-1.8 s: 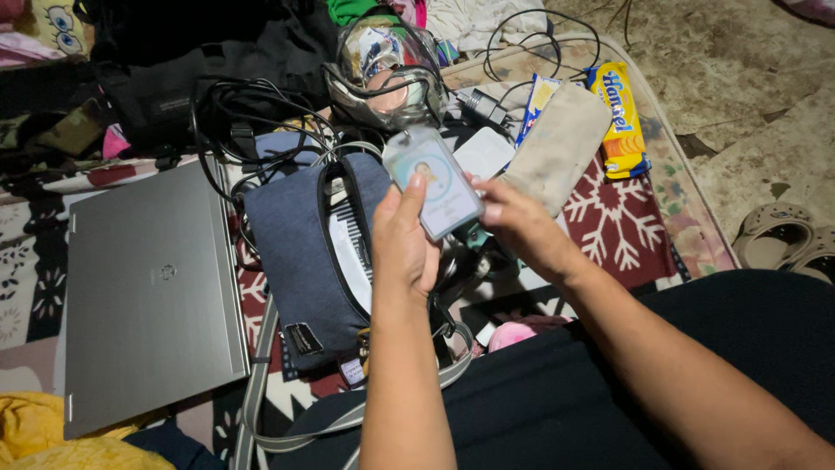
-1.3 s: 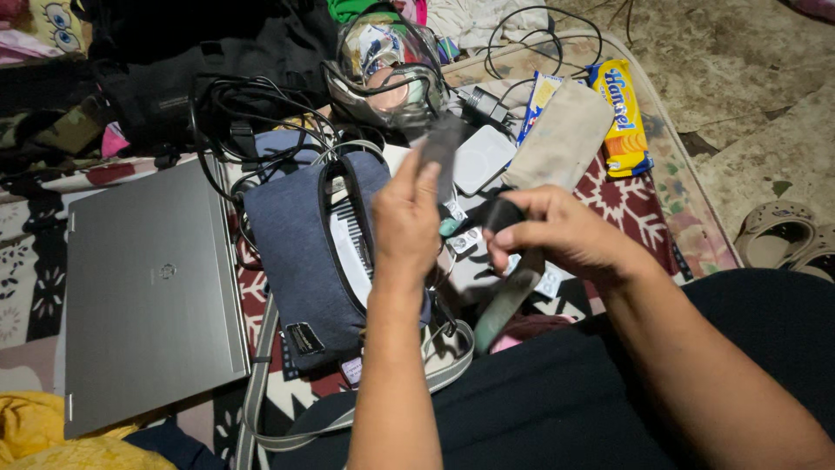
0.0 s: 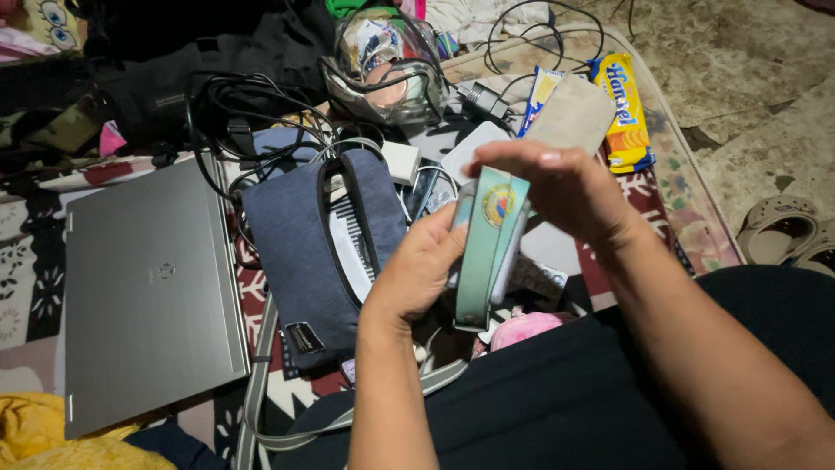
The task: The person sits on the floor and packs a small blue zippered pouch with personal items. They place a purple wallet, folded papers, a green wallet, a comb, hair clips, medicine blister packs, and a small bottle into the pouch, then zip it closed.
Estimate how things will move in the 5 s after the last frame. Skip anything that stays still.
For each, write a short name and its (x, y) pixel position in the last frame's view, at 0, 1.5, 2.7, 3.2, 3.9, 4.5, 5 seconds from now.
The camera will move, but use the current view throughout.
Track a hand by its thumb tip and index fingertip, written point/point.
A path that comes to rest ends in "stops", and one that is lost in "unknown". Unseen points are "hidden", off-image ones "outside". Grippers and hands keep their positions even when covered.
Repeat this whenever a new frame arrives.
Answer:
ID card holder with green lanyard: (488, 248) (407, 174) (444, 208) (416, 194) (421, 181) (425, 183) (448, 189)
left hand: (474, 222)/(498, 214) (388, 170)/(391, 170) (422, 189)/(427, 191) (393, 190)/(407, 179) (395, 180)/(403, 167) (395, 178)/(406, 168) (428, 177)/(442, 176)
right hand: (550, 158)/(491, 159) (477, 227)/(486, 243) (501, 209)/(473, 193) (552, 252)/(537, 237) (520, 284)/(511, 267) (504, 252)/(507, 229) (524, 258)/(483, 250)

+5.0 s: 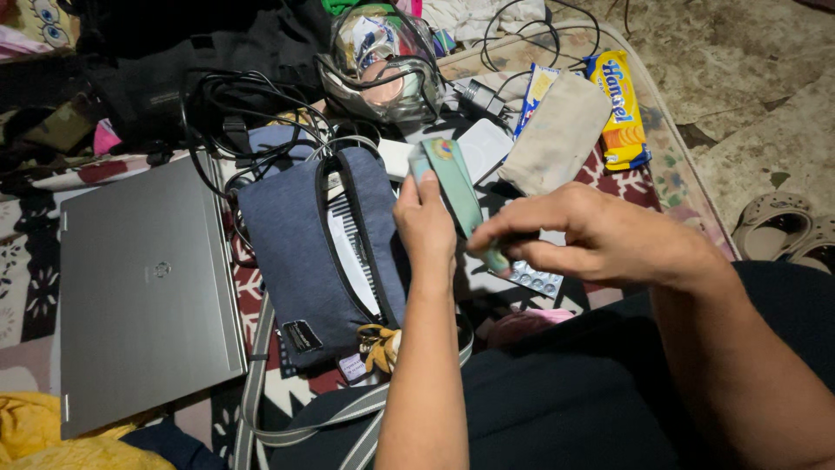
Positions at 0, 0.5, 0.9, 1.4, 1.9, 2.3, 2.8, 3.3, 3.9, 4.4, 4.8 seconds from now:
ID card holder with green lanyard: (446, 187) (477, 193) (485, 203) (492, 226) (474, 210) (448, 221) (445, 224) (404, 237) (365, 249) (364, 271) hidden
left hand: (427, 175)/(440, 174) (461, 179)/(476, 180) (471, 186)/(487, 177) (477, 188)/(486, 186) (484, 197)/(477, 185) (447, 212)/(440, 207) (436, 221)/(411, 197) (342, 271)/(288, 246) (328, 263)/(311, 247) (326, 258)/(304, 240) (329, 254)/(306, 234)
right hand: (523, 256)/(481, 248) (530, 213)/(493, 187) (513, 175)/(497, 139) (496, 186)/(477, 173) (489, 180)/(472, 147) (452, 213)/(445, 205) (441, 214)/(432, 190) (401, 219)/(402, 196) (354, 264)/(370, 250) (359, 294)/(353, 261) (370, 290)/(382, 290)

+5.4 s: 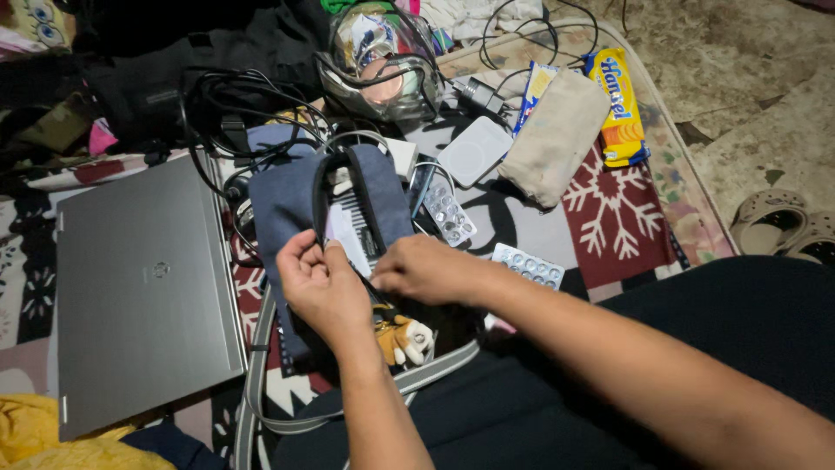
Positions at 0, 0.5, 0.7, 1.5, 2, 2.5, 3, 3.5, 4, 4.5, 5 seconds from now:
silver pill blister pack: (450, 215) (445, 217) (450, 218) (495, 192) (478, 207) (454, 219) (452, 224) (435, 230) (379, 222) (352, 225) (343, 193)
silver pill blister pack: (528, 268) (528, 268) (528, 268) (513, 252) (471, 232) (457, 222) (454, 226) (439, 233) (384, 223) (355, 226) (340, 196)
left hand: (330, 239)/(309, 230) (367, 240)/(331, 221) (408, 237)/(387, 221) (501, 245)/(489, 241) (436, 221)/(439, 213) (420, 223)/(431, 211) (429, 214)/(432, 206) (380, 214)/(354, 196) (367, 255)/(272, 210) (333, 255)/(252, 221) (311, 253)/(263, 213)
right hand: (381, 279)/(376, 274) (464, 226)/(475, 210) (467, 223)/(463, 215) (527, 201)/(520, 194) (512, 204)/(501, 195) (492, 238)/(484, 222) (479, 243)/(472, 222) (443, 225)/(433, 221) (386, 227)/(376, 216) (361, 244)/(347, 220) (365, 218)/(349, 194)

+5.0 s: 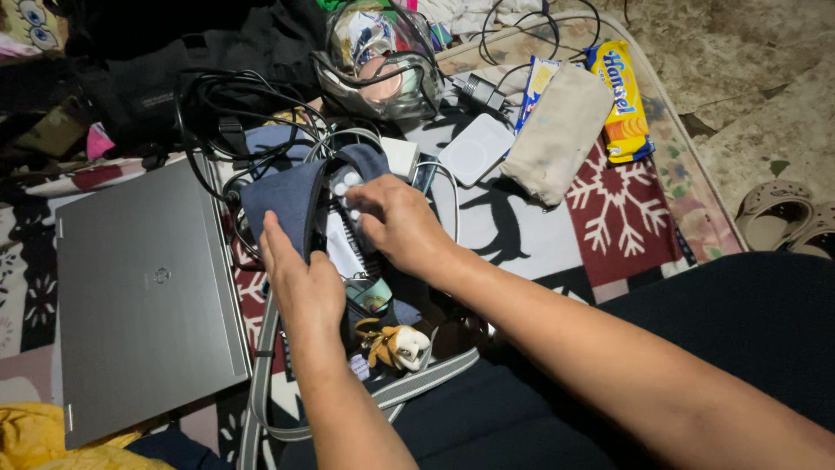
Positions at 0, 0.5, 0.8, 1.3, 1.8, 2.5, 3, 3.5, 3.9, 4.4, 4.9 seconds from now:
blue zippered pouch: (329, 245) (327, 244) (328, 244) (329, 245) (330, 246) (331, 244) (336, 245) (325, 252) (187, 224) (199, 239) (198, 241)
left hand: (312, 255)/(263, 214) (320, 252)/(270, 208) (326, 242)/(275, 202) (348, 257)/(254, 221) (350, 270)/(254, 225) (335, 260)/(236, 226) (349, 267)/(276, 222) (247, 241)/(231, 211) (56, 255)/(74, 211) (58, 257)/(82, 211) (66, 263)/(79, 216)
right hand: (367, 218)/(350, 194) (343, 240)/(334, 216) (338, 234)/(335, 209) (340, 236)/(335, 221) (342, 243)/(337, 221) (325, 243)/(328, 232) (326, 220)/(327, 214) (423, 163)/(408, 158) (434, 268)/(428, 260) (410, 368)/(380, 365) (402, 357)/(388, 349)

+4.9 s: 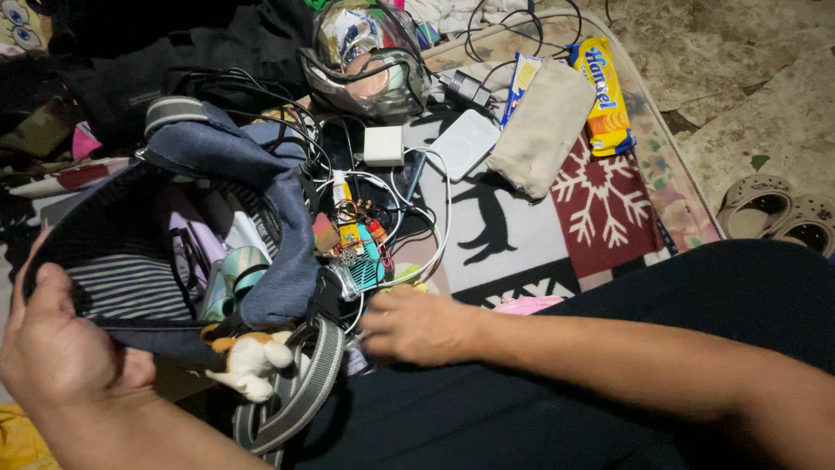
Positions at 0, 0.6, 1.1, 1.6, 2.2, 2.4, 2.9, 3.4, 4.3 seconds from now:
blue zippered pouch: (180, 242) (205, 248) (232, 255) (266, 266) (295, 264) (300, 264) (302, 264) (304, 266) (310, 261)
small purple bottle with keychain: (355, 358) (397, 305) (434, 259) (488, 174) (472, 188) (470, 189) (478, 195) (486, 201) (486, 201)
blue patterned pen: hidden hidden (444, 318) (444, 318) (444, 318) (444, 318) (444, 318) (410, 344) (406, 236)
beige fabric case: (540, 128) (540, 128) (540, 128) (540, 128) (559, 124) stops
left hand: (44, 265)/(57, 218) (82, 268)/(94, 223) (119, 283)/(130, 238) (165, 281)/(169, 243) (218, 269)/(212, 234) (227, 266)/(221, 233) (236, 261)/(227, 228) (236, 263)/(227, 231) (277, 256)/(249, 233)
right hand: (391, 355)/(377, 347) (361, 368)/(339, 362) (443, 275)/(424, 242) (487, 193)/(487, 159) (483, 205)/(464, 165) (484, 205)/(464, 165) (458, 237)/(446, 217) (447, 324)/(444, 320) (424, 261)/(426, 260)

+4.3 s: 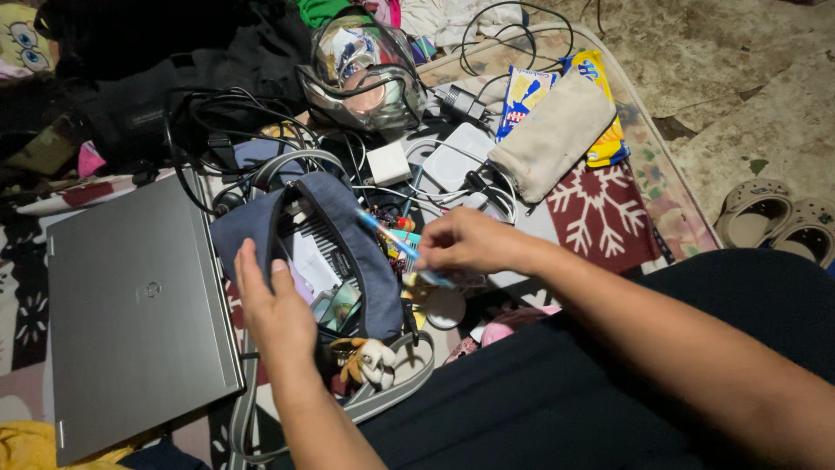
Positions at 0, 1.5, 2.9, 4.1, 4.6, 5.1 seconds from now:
blue patterned pen: (402, 247) (311, 259) hidden (325, 278) stops
teal comb: (406, 245) (406, 245) (406, 245) (464, 208) (443, 208) (343, 276)
left hand: (277, 263)/(249, 240) (269, 289)/(265, 306) (286, 282)/(280, 293) (218, 276)/(221, 296) (285, 279)/(273, 288) (296, 295)/(298, 263)
right hand: (423, 267)/(426, 265) (320, 273)/(327, 259) (300, 280)/(286, 263) (490, 188)/(490, 188) (465, 221)/(456, 207) (356, 298)/(335, 275)

